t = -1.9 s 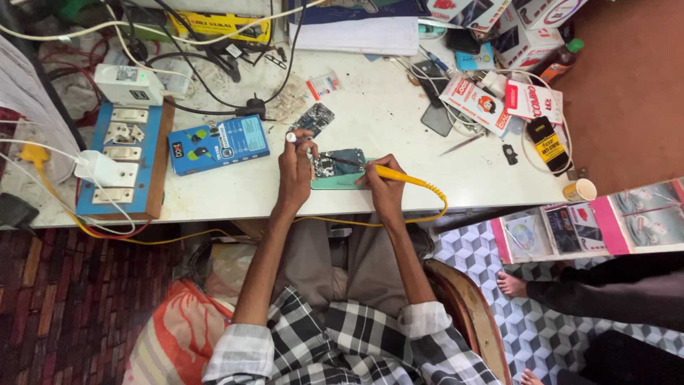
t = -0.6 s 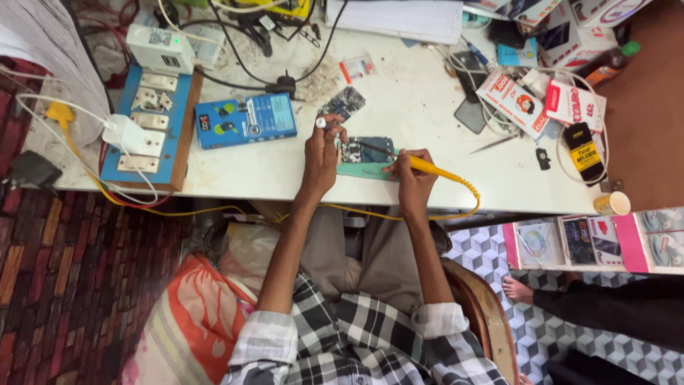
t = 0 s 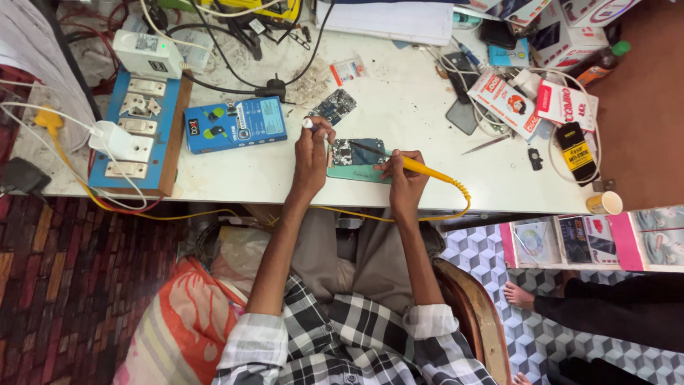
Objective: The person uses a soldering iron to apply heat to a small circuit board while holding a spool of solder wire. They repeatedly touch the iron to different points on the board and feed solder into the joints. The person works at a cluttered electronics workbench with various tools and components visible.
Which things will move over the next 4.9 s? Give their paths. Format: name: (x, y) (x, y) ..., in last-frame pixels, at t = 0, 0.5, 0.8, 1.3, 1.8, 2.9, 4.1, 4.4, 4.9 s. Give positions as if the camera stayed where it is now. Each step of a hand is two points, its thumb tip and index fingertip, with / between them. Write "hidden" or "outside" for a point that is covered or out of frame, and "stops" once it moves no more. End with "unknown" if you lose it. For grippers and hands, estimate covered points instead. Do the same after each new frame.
yellow soldering iron: (407, 163) (406, 162) (407, 164) (410, 170) (409, 169) (406, 169) (418, 148) (407, 152) (427, 171)
white-capped solder wire tube: (312, 127) (310, 125) (311, 125) (308, 127) (309, 125) (308, 126) (364, 193) (368, 187) hidden
dark blue phone circuit board: (358, 152) (358, 152) (358, 152) (358, 152) (358, 152) (358, 152) (358, 152) (368, 150) (369, 142)
mint green phone back cover: (362, 169) (362, 169) (362, 169) (362, 169) (362, 169) (362, 169) (362, 169) (374, 166) (387, 166)
left hand: (320, 125)/(327, 127) (318, 124)/(327, 126) (320, 125)/(327, 128) (316, 127)/(324, 127) (317, 126)/(325, 126) (316, 125)/(324, 124) (358, 198)/(357, 179) (368, 196)/(363, 176) (364, 170)/(343, 131)
right hand: (396, 151)/(394, 157) (398, 152)/(395, 159) (399, 154)/(396, 161) (402, 157)/(399, 167) (400, 156)/(398, 167) (398, 156)/(397, 167) (405, 137)/(406, 131) (394, 140)/(397, 132) (418, 155)/(420, 153)

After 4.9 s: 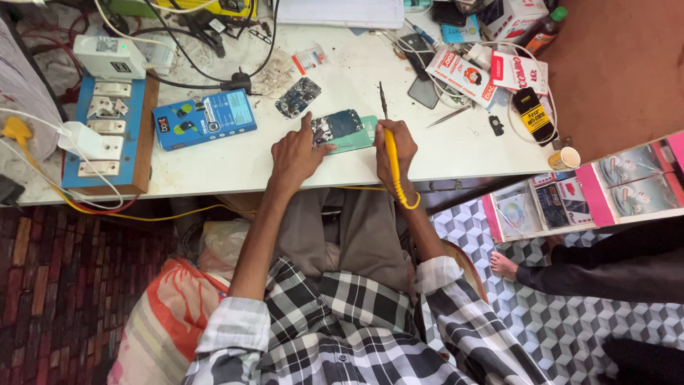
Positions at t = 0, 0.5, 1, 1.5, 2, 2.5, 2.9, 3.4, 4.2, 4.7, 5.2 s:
yellow soldering iron: (389, 140) (411, 138) (410, 136) (413, 128) (414, 131) (423, 138) (425, 141) (423, 131) (423, 133) (387, 141) (383, 143)
dark blue phone circuit board: (336, 125) (336, 124) (344, 138) (341, 136) (331, 141) stops
left hand: (332, 150)/(308, 116) (327, 142)/(310, 119) (329, 150)/(319, 126) (322, 134)/(315, 122) (287, 108)/(290, 99) (295, 114)/(298, 103) (285, 112)/(287, 100) (287, 111)/(292, 101) (290, 113)/(272, 89) stops
right hand: (379, 126)/(380, 124) (402, 121)/(400, 122) (404, 122)/(404, 120) (404, 121)/(425, 111) (405, 127)/(408, 127) (420, 125)/(416, 138) (419, 128)/(415, 141) (413, 122)/(419, 121) (415, 126)/(415, 127) (376, 134)/(378, 137) (374, 136)/(378, 142)

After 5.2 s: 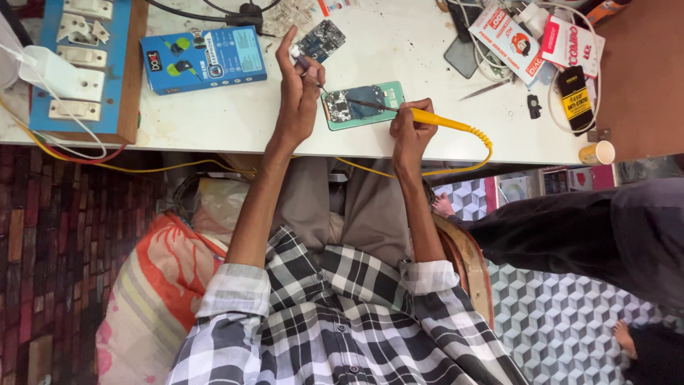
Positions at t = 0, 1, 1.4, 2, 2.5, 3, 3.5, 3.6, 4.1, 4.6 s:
yellow soldering iron: (415, 114) (416, 113) (409, 121) (428, 104) (415, 93) (412, 95) (428, 92) (431, 91) (439, 93) (441, 94)
white-capped solder wire tube: (302, 61) (301, 58) (308, 55) (309, 59) (326, 48) (286, 65) hidden hidden hidden hidden
mint green phone back cover: (366, 107) (366, 107) (362, 108) (359, 111) (368, 111) (381, 105) stops
left hand: (315, 68)/(294, 30) (310, 66)/(284, 36) (312, 68)/(294, 31) (309, 77)/(301, 20) (323, 76)/(325, 18) (304, 69)/(277, 35) (349, 114)/(336, 74) (351, 110)/(336, 77) (335, 117)/(319, 88) (341, 114)/(325, 80)
right hand: (405, 105)/(409, 113) (406, 100)/(407, 109) (398, 108)/(398, 116) (420, 86)/(419, 90) (403, 82)/(401, 70) (394, 85)/(396, 74) (418, 83)/(414, 75) (419, 82)/(416, 75) (432, 82)/(423, 73) (433, 80)/(426, 72)

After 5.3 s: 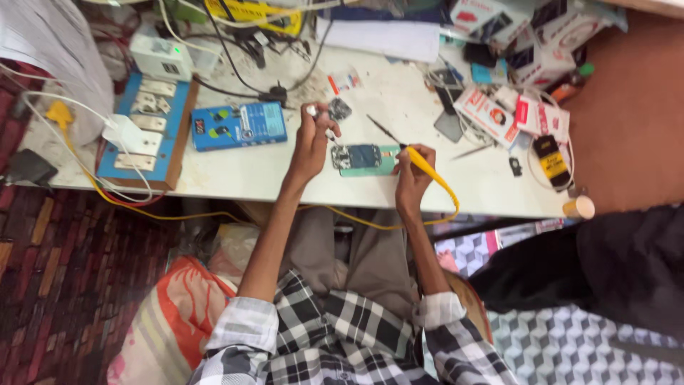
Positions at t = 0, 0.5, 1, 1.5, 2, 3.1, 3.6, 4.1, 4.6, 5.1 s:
yellow soldering iron: (415, 156) (420, 161) (420, 161) (416, 163) (413, 167) (411, 176) stops
left hand: (323, 113)/(326, 110) (314, 111)/(320, 108) (321, 110)/(325, 109) (327, 115)/(330, 106) (326, 115)/(323, 102) (326, 121)/(328, 109) (328, 124)/(331, 105) (325, 119)/(330, 105) (331, 119)/(333, 109) (336, 118)/(337, 111)
right hand: (408, 149)/(412, 148) (414, 151)/(413, 155) (411, 153)/(413, 157) (407, 153)/(411, 160) (405, 149)/(410, 158) (399, 158)/(409, 169) stops

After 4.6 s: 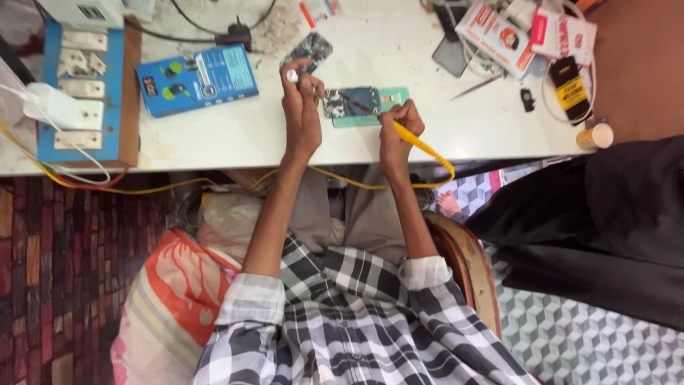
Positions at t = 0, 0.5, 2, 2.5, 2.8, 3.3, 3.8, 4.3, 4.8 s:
yellow soldering iron: (400, 129) (401, 131) (405, 136) (404, 138) (404, 130) (393, 107) (401, 105) (406, 108) (405, 110)
right hand: (385, 110)/(398, 123) (384, 112)/(397, 126) (390, 113)/(396, 130) (386, 119)/(397, 134) (389, 112)/(399, 126) (375, 103)/(388, 94) (387, 100)/(393, 92) (397, 106)/(397, 99) (393, 102)/(391, 112)

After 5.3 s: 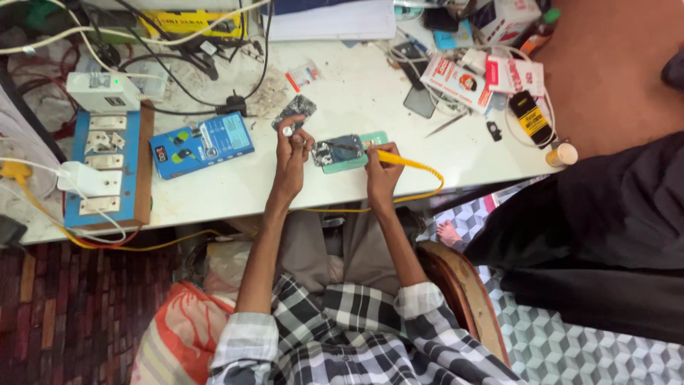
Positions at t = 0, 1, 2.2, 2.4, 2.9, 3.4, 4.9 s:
yellow soldering iron: (384, 156) (382, 155) (388, 154) (384, 154) (394, 152) (403, 150) (403, 150)
white-capped solder wire tube: (292, 135) (297, 138) (286, 141) (289, 145) (291, 144) (310, 132) (280, 124)
left hand: (297, 134)/(303, 119) (303, 136)/(315, 125) (297, 139)/(295, 128) (299, 141)/(298, 130) (301, 141)/(302, 131) (328, 144)/(313, 128) (284, 113)/(289, 102)
right hand: (372, 148)/(374, 155) (373, 147)/(376, 142) (379, 141)/(378, 150) (374, 141)/(375, 149) (389, 140)/(385, 145) (400, 138)/(392, 143) (401, 138)/(393, 140)

